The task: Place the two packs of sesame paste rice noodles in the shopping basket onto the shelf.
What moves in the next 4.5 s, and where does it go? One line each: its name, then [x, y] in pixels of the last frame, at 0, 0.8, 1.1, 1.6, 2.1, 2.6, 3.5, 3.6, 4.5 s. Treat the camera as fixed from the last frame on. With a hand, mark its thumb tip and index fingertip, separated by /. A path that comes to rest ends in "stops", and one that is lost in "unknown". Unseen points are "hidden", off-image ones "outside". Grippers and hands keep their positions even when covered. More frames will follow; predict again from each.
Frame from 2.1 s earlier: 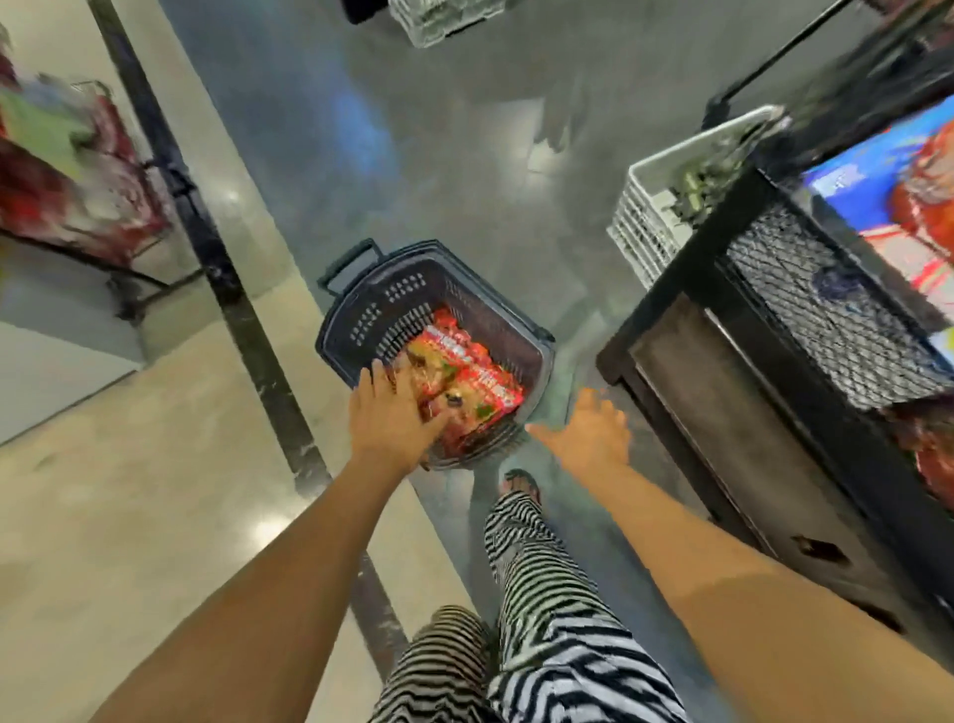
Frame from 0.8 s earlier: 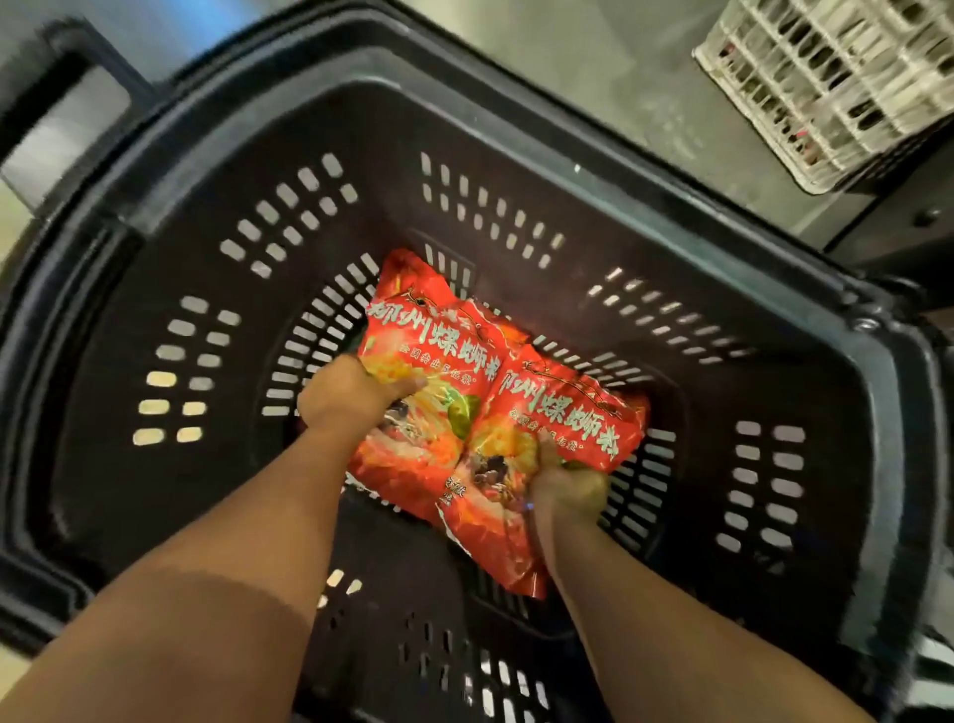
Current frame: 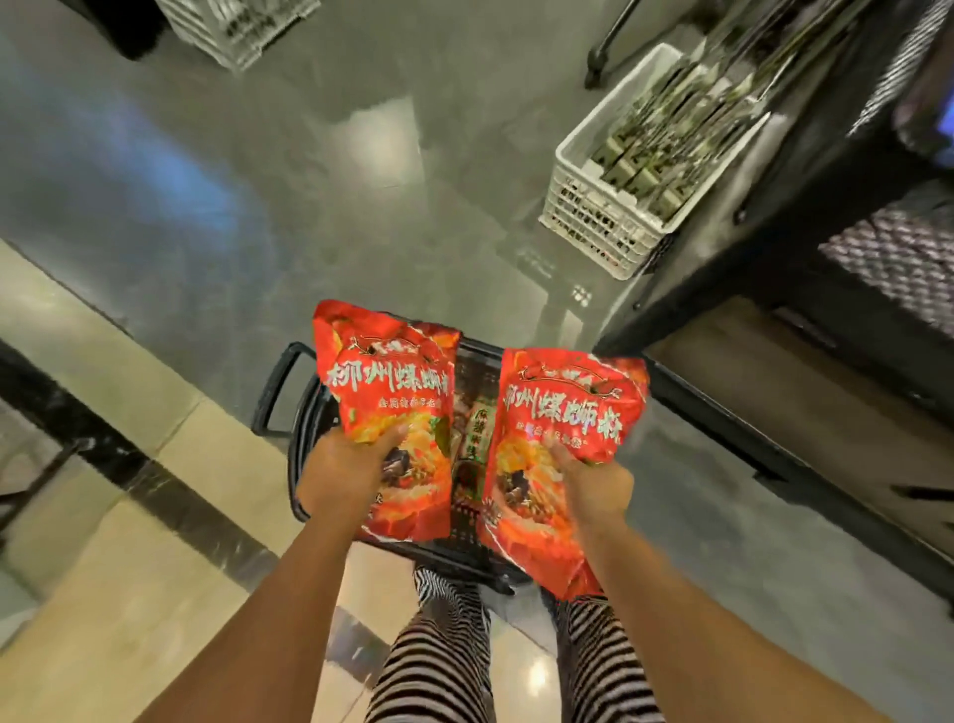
red snail rice noodle pack: [388, 420] [821, 473] outside hidden outside outside outside outside outside
red snail rice noodle pack: [555, 459] outside outside outside outside outside outside outside outside
left hand: [403, 419]/[371, 448] [845, 488]/[686, 525] outside unknown
right hand: [547, 433]/[565, 452] outside outside unknown

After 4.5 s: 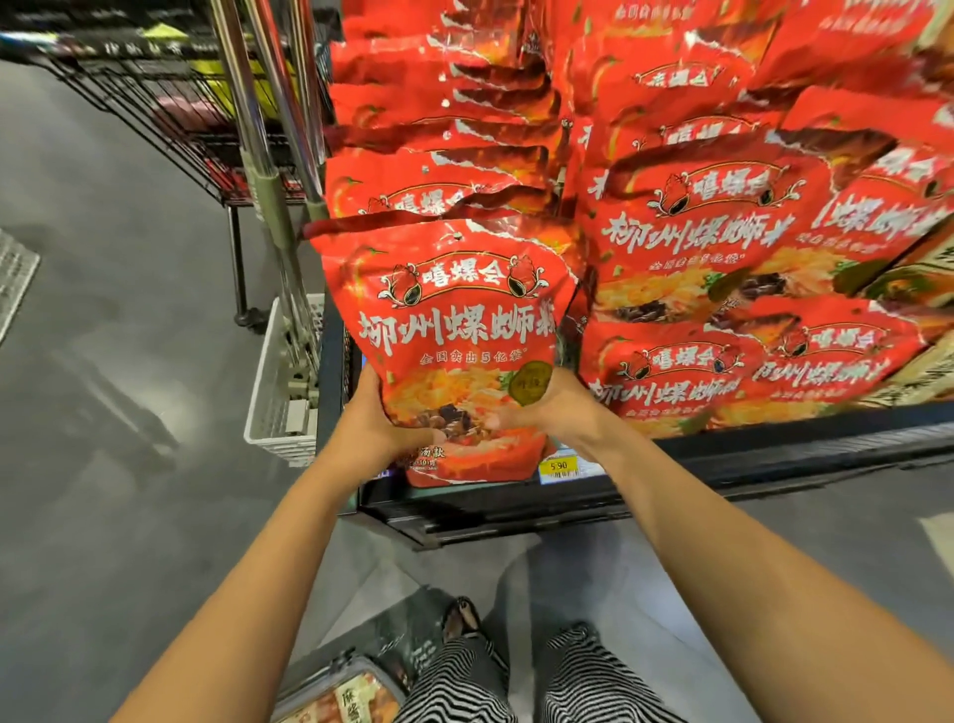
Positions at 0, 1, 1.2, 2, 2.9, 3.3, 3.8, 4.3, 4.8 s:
orange and beige sesame paste rice noodle pack: [306, 713] [306, 713] [306, 713] [306, 713] outside [341, 706] [321, 720] outside outside
orange and beige sesame paste rice noodle pack: [358, 701] [358, 701] [358, 701] [358, 701] [391, 714] [407, 688] [411, 689] [397, 722] outside
left hand: [448, 429]/[409, 353] [388, 425]/[325, 404] [392, 509]/[334, 504] outside outside outside outside outside outside
right hand: [488, 428]/[488, 382] [513, 436]/[549, 398] [527, 493]/[567, 443] outside outside outside/[409, 704] outside outside outside

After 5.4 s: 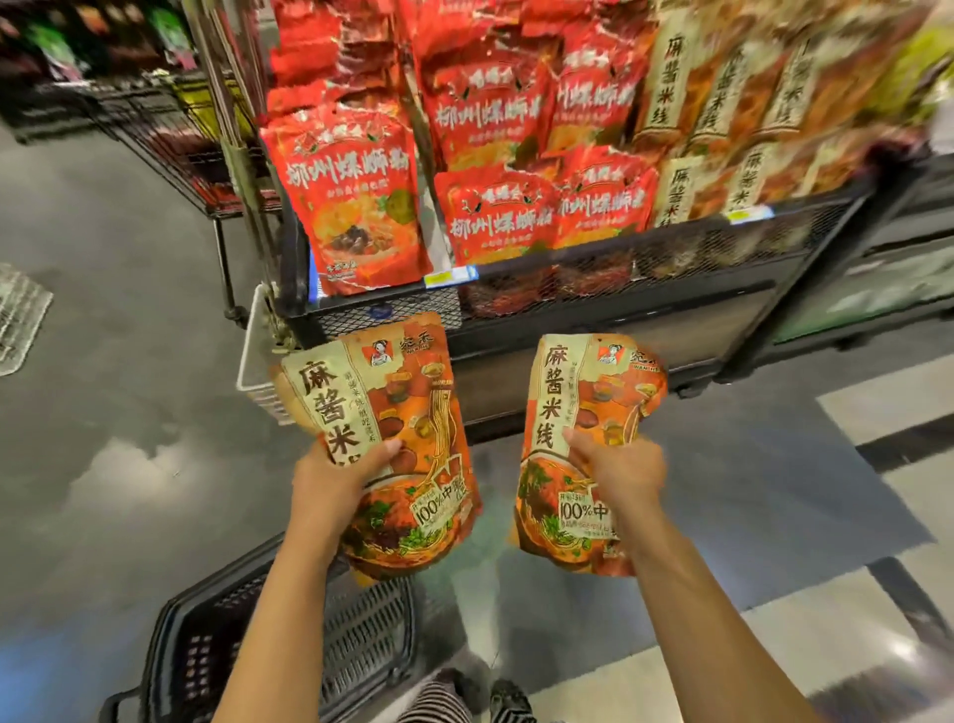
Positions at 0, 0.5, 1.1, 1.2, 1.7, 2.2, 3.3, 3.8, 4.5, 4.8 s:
orange and beige sesame paste rice noodle pack: [391, 444] [497, 335] [627, 237] [650, 227] [699, 88] [681, 30] [682, 93] [663, 106] [701, 97] [675, 101]
orange and beige sesame paste rice noodle pack: [586, 450] [632, 372] [747, 297] [771, 280] [850, 147] [818, 93] [813, 94] [828, 97] [860, 109] [843, 115]
left hand: [399, 444]/[371, 433] [509, 330]/[486, 322] [638, 239]/[623, 228] [660, 226]/[644, 216] [717, 89]/[675, 95] [692, 34]/[655, 42] [663, 110]/[652, 103] [650, 110]/[607, 117] [675, 102]/[663, 105] [659, 108]/[624, 106]
right hand: [566, 426]/[588, 446] [619, 355]/[634, 371] [729, 286]/[735, 305] [752, 271]/[759, 289] [821, 152]/[836, 158] [799, 100]/[810, 122] [796, 114]/[803, 106] [808, 113]/[814, 109] [840, 120]/[841, 114] [820, 127]/[826, 116]

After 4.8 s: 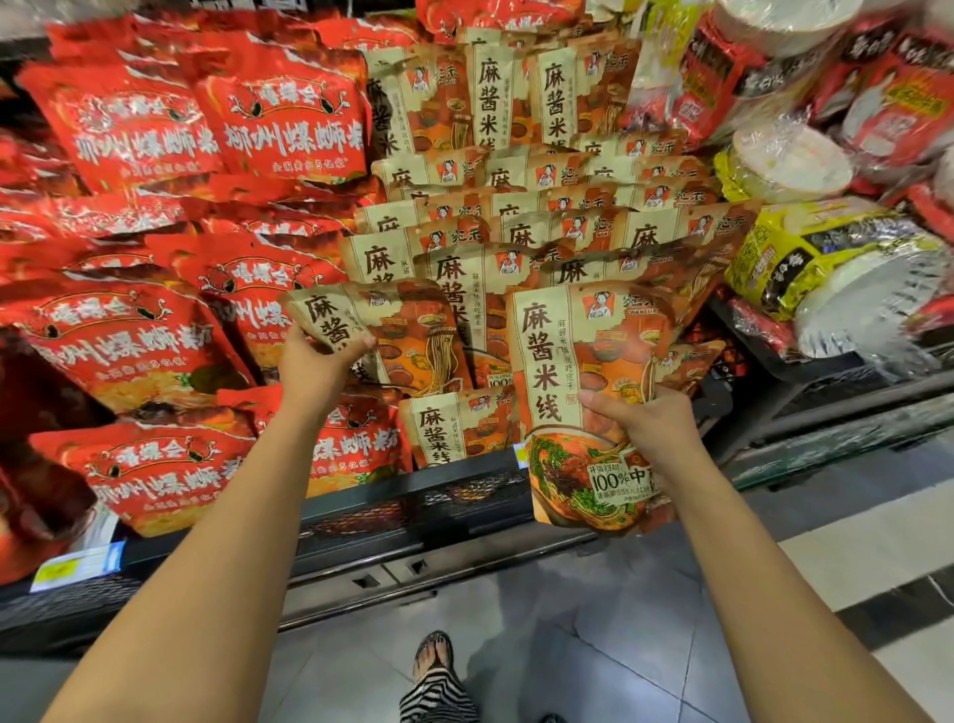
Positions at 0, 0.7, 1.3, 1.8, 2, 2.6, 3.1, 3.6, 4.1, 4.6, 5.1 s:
orange and beige sesame paste rice noodle pack: [385, 337] [386, 362] [386, 362] [386, 362] [386, 362] [386, 362] [386, 362] [386, 362] [386, 362] [386, 362] [378, 346]
orange and beige sesame paste rice noodle pack: [593, 402] [612, 391] [715, 393] [731, 303] [728, 251] [716, 224] [691, 281] [705, 280] [704, 282] [679, 299] [679, 299]
left hand: [374, 339]/[335, 327] [399, 334]/[250, 289] [660, 415]/[628, 369] [678, 348]/[670, 316] [681, 299]/[670, 271] [599, 347]/[589, 268] [583, 343]/[574, 268] [599, 340]/[578, 293] [547, 356]/[459, 337] [434, 395]/[373, 330] [365, 364]/[254, 310]
right hand: [580, 398]/[594, 376] [595, 386]/[604, 370] [691, 386]/[695, 372] [711, 364]/[716, 317] [710, 303]/[720, 264] [684, 269]/[694, 242] [673, 322]/[670, 298] [689, 307]/[698, 288] [660, 318]/[727, 299] [487, 353]/[529, 316] [420, 349]/[426, 362]

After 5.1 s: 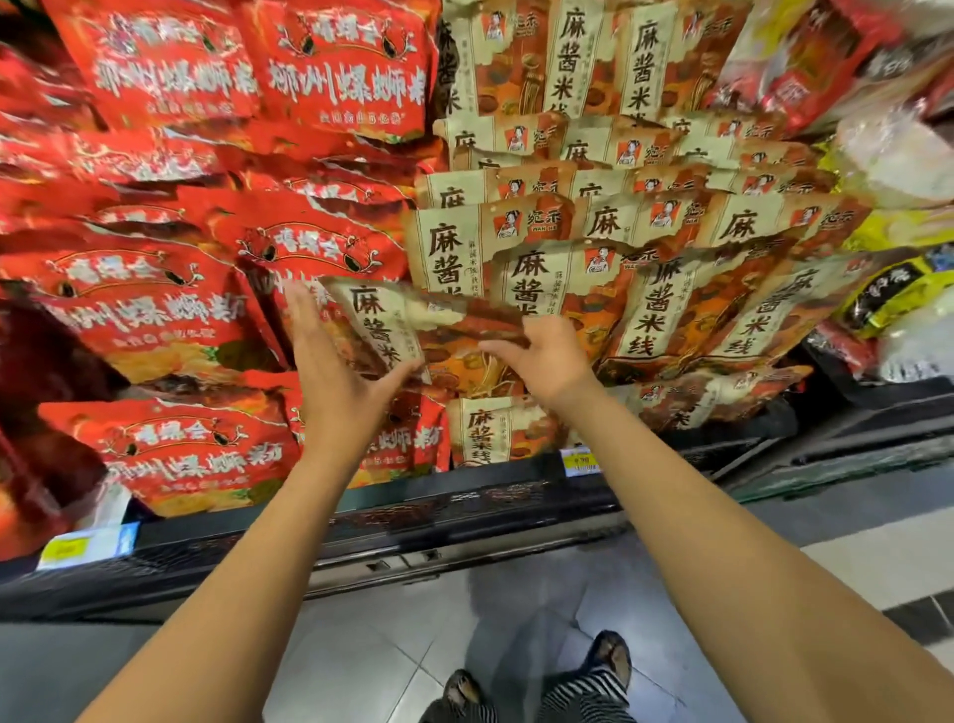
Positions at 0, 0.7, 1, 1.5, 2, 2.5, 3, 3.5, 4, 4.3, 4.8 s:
orange and beige sesame paste rice noodle pack: [432, 335] [495, 298] [491, 302] [465, 327] [492, 314] [461, 321] [502, 312] [488, 329] [511, 294] [502, 292] [491, 282]
left hand: [418, 355]/[299, 285] [472, 315]/[435, 331] [472, 321]/[452, 327] [457, 354]/[409, 317] [458, 344]/[439, 323] [414, 278]/[415, 288] [473, 302]/[460, 292] [473, 330]/[448, 307] [484, 265]/[465, 257] [478, 275]/[462, 267] [469, 265]/[454, 256]
right hand: [481, 344]/[488, 360] [525, 328]/[565, 342] [526, 323]/[553, 343] [508, 355]/[524, 341] [530, 340]/[563, 356] [503, 305]/[506, 326] [549, 291]/[543, 316] [538, 326]/[539, 340] [519, 339]/[545, 309] [503, 345]/[538, 344] [497, 324]/[528, 324]

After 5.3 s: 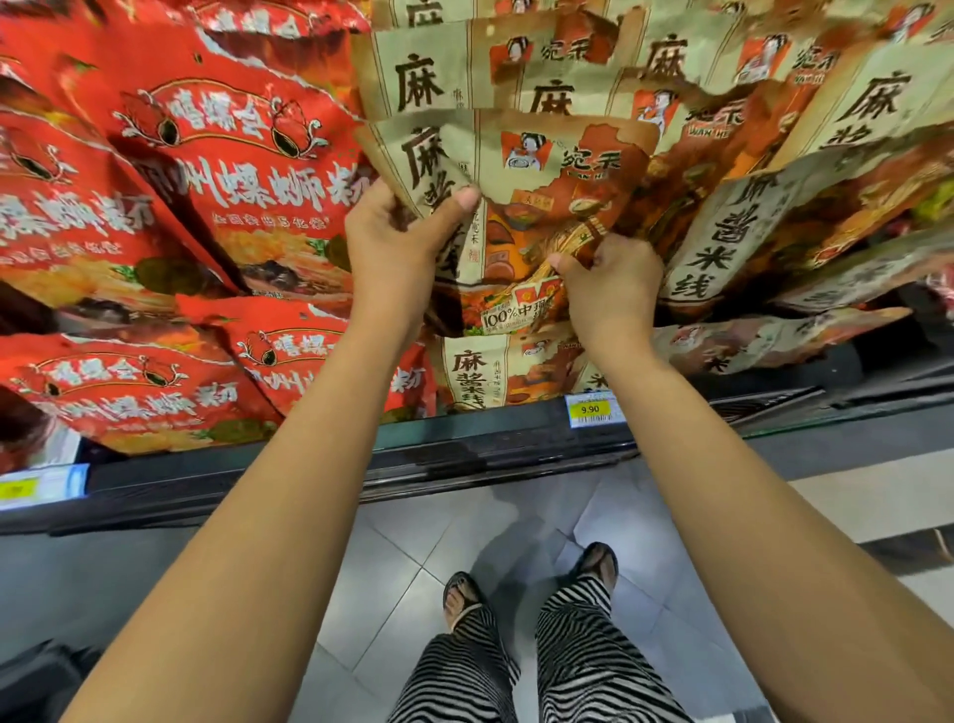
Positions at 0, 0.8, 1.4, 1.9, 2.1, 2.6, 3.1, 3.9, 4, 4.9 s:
orange and beige sesame paste rice noodle pack: [504, 221] [581, 239] [583, 239] [699, 256] [745, 238] [828, 276] [938, 286] stops
orange and beige sesame paste rice noodle pack: [872, 268] [872, 268] [872, 268] [872, 268] [872, 268] [872, 268] [872, 268] [929, 217] [928, 222] [952, 202]
left hand: [470, 198]/[451, 185] [504, 209]/[473, 197] [509, 138]/[449, 109] [654, 170]/[635, 109] [660, 144]/[625, 135] [702, 184]/[648, 123] [723, 224]/[662, 109] outside/[950, 116] outside/[949, 117] outside
right hand: [556, 250]/[591, 279] [601, 247]/[643, 212] [630, 63]/[629, 4] [776, 208]/[799, 176] [780, 144]/[803, 151] [784, 158]/[797, 107] outside outside outside outside

